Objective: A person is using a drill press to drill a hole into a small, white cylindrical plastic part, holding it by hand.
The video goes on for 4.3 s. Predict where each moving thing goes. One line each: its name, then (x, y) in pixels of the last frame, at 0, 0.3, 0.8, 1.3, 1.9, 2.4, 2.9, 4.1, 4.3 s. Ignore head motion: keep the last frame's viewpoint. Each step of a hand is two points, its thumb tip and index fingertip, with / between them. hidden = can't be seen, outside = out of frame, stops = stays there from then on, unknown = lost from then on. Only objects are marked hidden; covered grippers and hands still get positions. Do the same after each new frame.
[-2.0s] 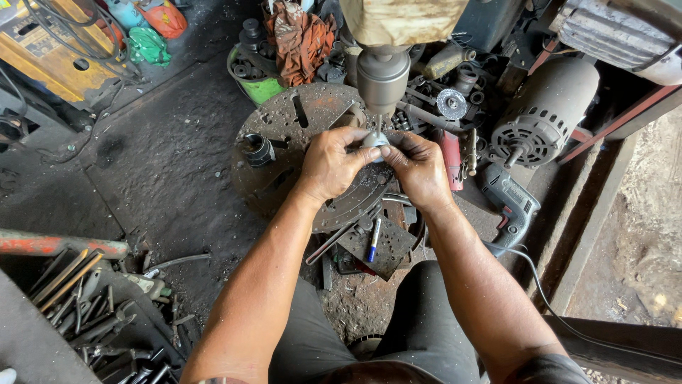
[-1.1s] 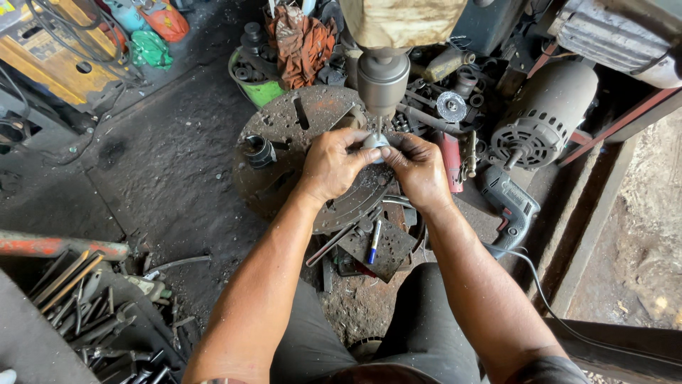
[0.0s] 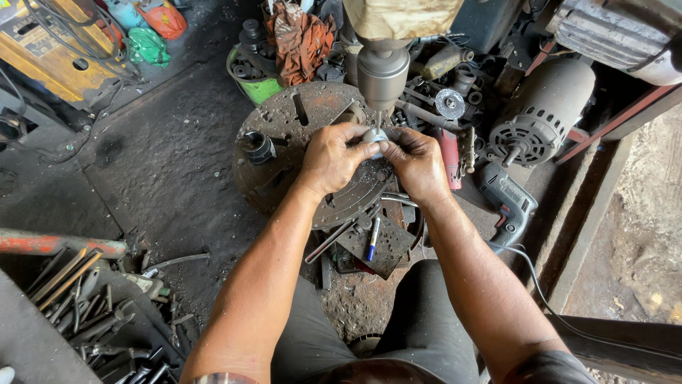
white cylindrical plastic part: (375, 138) (375, 138) (376, 138) (374, 138) (377, 145) (389, 202) (376, 236) (381, 232) (367, 238)
left hand: (383, 144)/(378, 134) (384, 144)/(379, 135) (385, 143)/(378, 135) (383, 144)/(377, 135) (387, 154)/(381, 139) (384, 221)/(369, 184) (369, 241)/(366, 235) (357, 268)/(346, 242) (352, 256)/(352, 243)
right hand: (374, 137)/(375, 134) (376, 137)/(377, 135) (374, 137)/(376, 134) (372, 136)/(375, 136) (375, 146)/(375, 145) (389, 214)/(399, 184) (376, 243)/(380, 224) (394, 238)/(387, 217) (382, 240)/(381, 221)

